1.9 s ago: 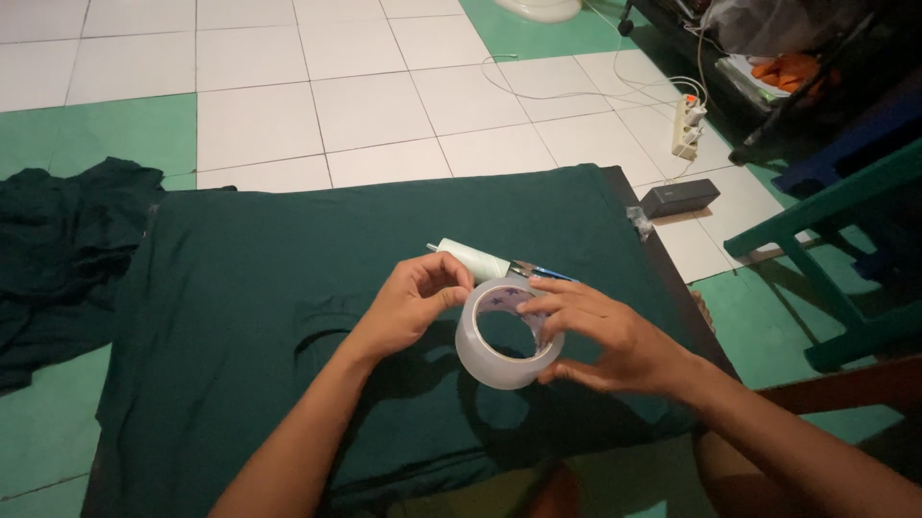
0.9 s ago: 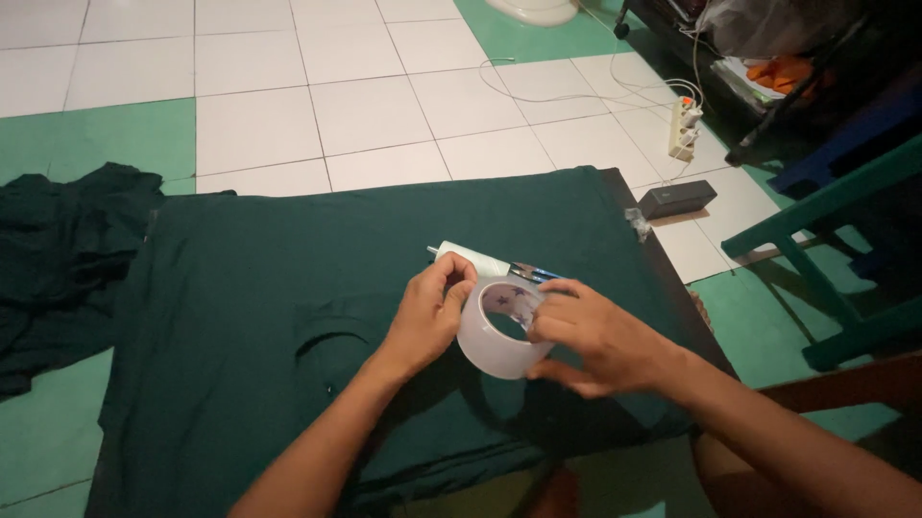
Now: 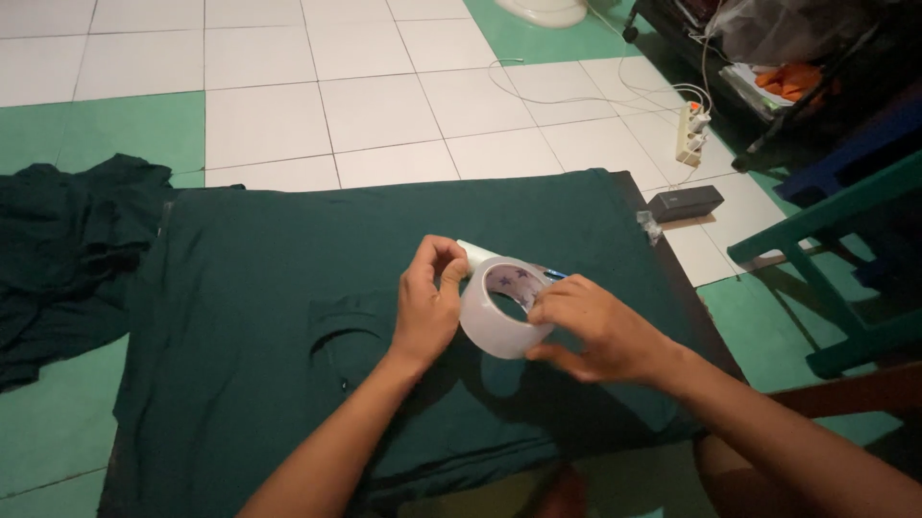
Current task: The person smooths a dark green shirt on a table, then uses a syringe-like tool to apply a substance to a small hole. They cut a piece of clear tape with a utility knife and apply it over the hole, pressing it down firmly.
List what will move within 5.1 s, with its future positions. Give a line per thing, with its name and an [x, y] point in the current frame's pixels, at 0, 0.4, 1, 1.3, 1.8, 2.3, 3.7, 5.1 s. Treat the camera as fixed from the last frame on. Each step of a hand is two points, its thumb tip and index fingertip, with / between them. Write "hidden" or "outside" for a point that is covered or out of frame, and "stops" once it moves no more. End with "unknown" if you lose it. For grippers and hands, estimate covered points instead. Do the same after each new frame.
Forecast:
roll of clear tape: [509, 308] [521, 315] [524, 336] [526, 335] [527, 338] [528, 323] stops
left hand: [463, 255]/[463, 259] [494, 291]/[494, 267] [487, 314]/[490, 293] [485, 285]/[486, 282] [485, 309]/[486, 296] [485, 284]/[482, 287] [500, 308]/[499, 285] [493, 313]/[492, 291]
right hand: [536, 353]/[530, 332] [553, 357]/[542, 333] [553, 384]/[544, 365] [555, 384]/[545, 368] [555, 382]/[547, 368] [561, 367]/[549, 353] stops

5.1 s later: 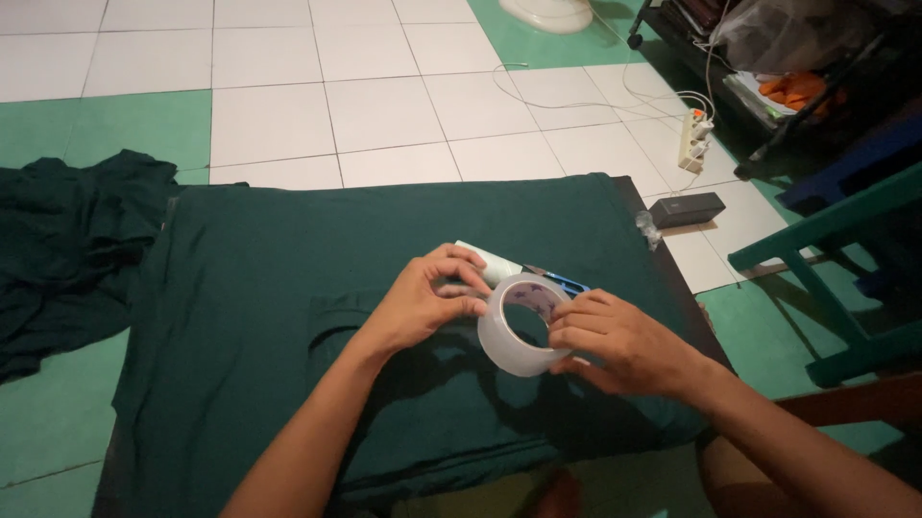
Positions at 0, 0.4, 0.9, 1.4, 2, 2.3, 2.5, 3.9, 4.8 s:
roll of clear tape: [526, 325] [525, 325] [524, 327] [575, 305] [582, 352] [561, 370] [551, 378] stops
blue thread snips: [558, 279] [558, 279] [558, 279] [558, 279] [558, 279] [558, 279] [558, 279] [556, 286] [517, 324]
left hand: [491, 313]/[490, 292] [495, 310]/[494, 293] [493, 301]/[492, 292] [468, 281]/[468, 275] [469, 291]/[471, 284] [470, 299]/[470, 291] [463, 309]/[467, 295] [457, 318]/[458, 318] [456, 326]/[456, 319]
right hand: [560, 371]/[550, 357] [561, 372]/[550, 356] [560, 373]/[548, 358] [586, 345]/[587, 317] [580, 362]/[572, 342] [554, 409]/[556, 375] [539, 426]/[556, 401] [620, 285]/[602, 271] [553, 318]/[550, 305]

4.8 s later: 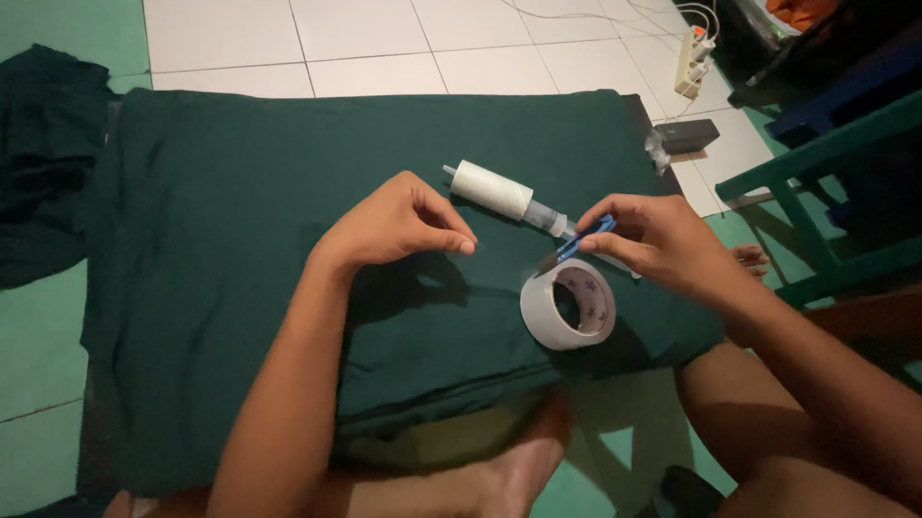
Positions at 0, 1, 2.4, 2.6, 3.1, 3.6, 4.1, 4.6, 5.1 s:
blue thread snips: [573, 245] [572, 245] [558, 254] [559, 253] [565, 253] [600, 178] [651, 133] [598, 123] [601, 128]
cut strip of clear tape: hidden hidden hidden [495, 266] [471, 250] [454, 234] [443, 184] [446, 204] [447, 195]
left hand: [475, 252]/[474, 245] [477, 253]/[475, 245] [476, 253]/[476, 246] [476, 254]/[477, 247] [466, 242]/[468, 232] [460, 203]/[456, 182] [438, 159]/[414, 143] [454, 180]/[434, 161] [454, 177]/[433, 161]
right hand: [580, 242]/[573, 229] [563, 248]/[561, 239] [549, 263]/[547, 250] [549, 261]/[548, 248] [557, 258]/[557, 246] [601, 192]/[615, 172] [666, 125]/[680, 127] [609, 120]/[611, 108] [621, 138]/[610, 132]

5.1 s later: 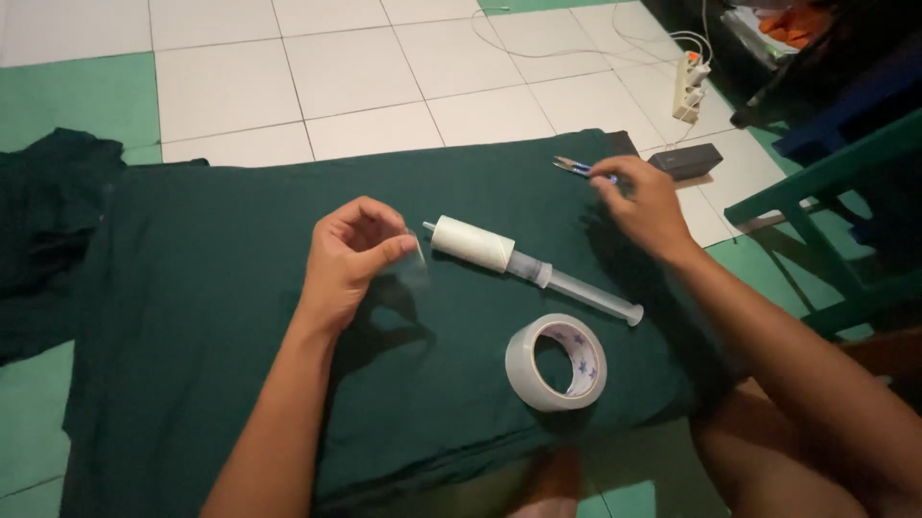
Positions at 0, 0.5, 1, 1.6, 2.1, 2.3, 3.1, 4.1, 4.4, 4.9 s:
roll of clear tape: [556, 363] [556, 363] [556, 363] [556, 363] [556, 364] [662, 278] [700, 283] stops
cut strip of clear tape: [418, 258] [424, 258] [422, 264] [422, 258] [424, 254] [426, 254] [494, 314] [572, 501] outside outside
left hand: [423, 240]/[403, 225] [425, 241]/[407, 226] [422, 242]/[404, 226] [421, 243]/[406, 227] [426, 242]/[409, 228] [427, 240]/[410, 226] [515, 318]/[484, 296] [565, 462]/[534, 492] [536, 486]/outside outside
right hand: [603, 181]/[592, 176] [658, 230]/[651, 214] [679, 211]/[663, 183] [673, 202]/[654, 169] [558, 404]/[514, 352] [645, 308]/[633, 237] [629, 417]/[604, 309] outside outside outside/[506, 514]

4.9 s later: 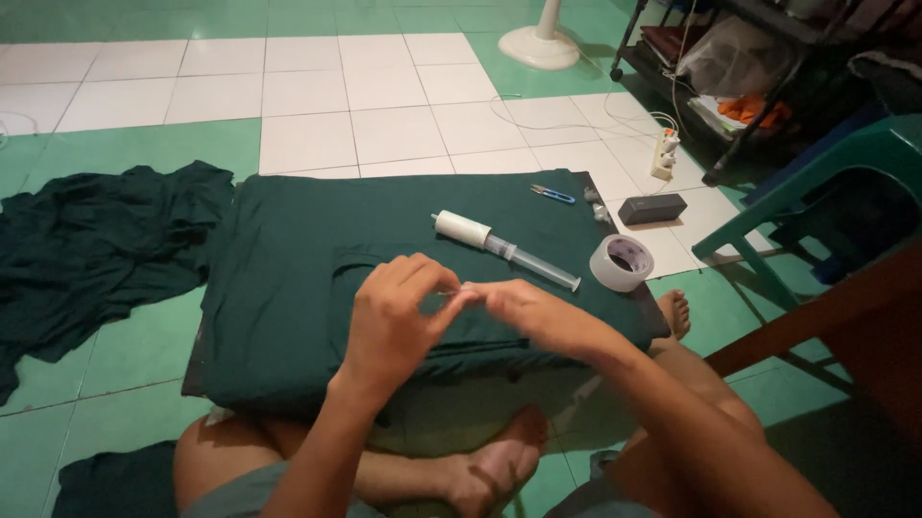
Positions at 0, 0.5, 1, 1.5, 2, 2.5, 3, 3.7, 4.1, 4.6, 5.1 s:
cut strip of clear tape: [467, 291] [476, 271] [515, 232] [481, 303] [475, 318] [474, 322] [473, 312] [475, 301] [475, 296] stops
left hand: [465, 291]/[455, 295] [479, 315]/[485, 299] [511, 354]/[503, 307] [428, 330]/[458, 266] [452, 339]/[467, 280] [458, 333]/[463, 281] [479, 326]/[460, 276] [480, 324]/[458, 293] [478, 314]/[457, 289] [479, 319]/[459, 287] [479, 311]/[464, 285]
right hand: [473, 289]/[443, 302] [479, 263]/[460, 267] [532, 221]/[503, 229] [480, 301]/[441, 297] [475, 312]/[441, 328] [473, 308]/[438, 324] [481, 296]/[451, 313] [482, 284]/[448, 307] [499, 274]/[447, 299] [485, 293]/[462, 310] [482, 288]/[443, 285]

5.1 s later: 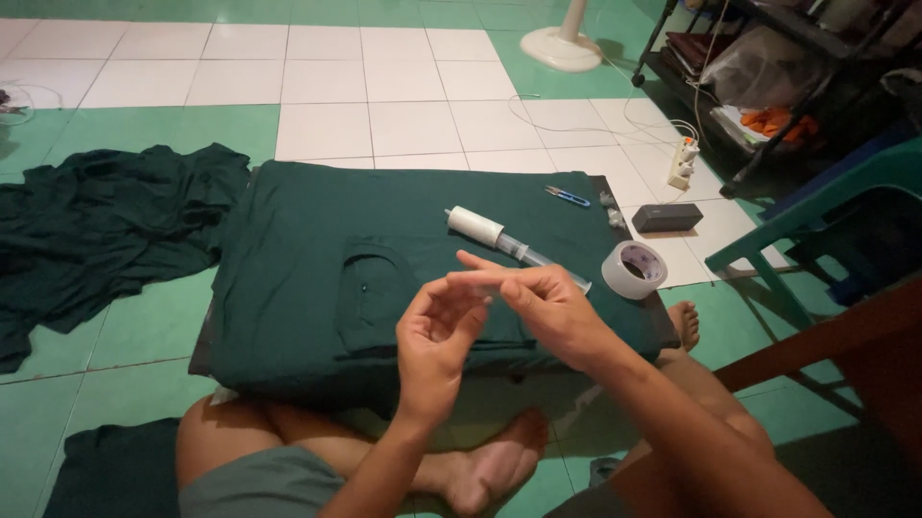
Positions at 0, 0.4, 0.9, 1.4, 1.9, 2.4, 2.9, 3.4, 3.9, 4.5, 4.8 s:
cut strip of clear tape: [481, 289] [483, 289] [478, 279] [474, 280] [469, 294] [449, 298] [454, 287] [465, 270] [464, 284] [467, 257] [472, 288]
left hand: [489, 308]/[476, 281] [472, 301]/[468, 276] [466, 303]/[471, 289] [463, 307]/[468, 288] [419, 311]/[451, 291] [390, 319]/[437, 291] [402, 318]/[444, 292] [433, 305]/[406, 252] [452, 337]/[429, 236] [391, 206]/[391, 207] [380, 199]/[378, 199]
right hand: [495, 284]/[455, 279] [488, 284]/[457, 262] [483, 284]/[455, 281] [478, 288]/[454, 273] [474, 306]/[447, 294] [448, 329]/[425, 297] [472, 308]/[432, 281] [511, 259]/[445, 257] [511, 292]/[449, 280] [487, 296]/[455, 257] [484, 319]/[460, 288]

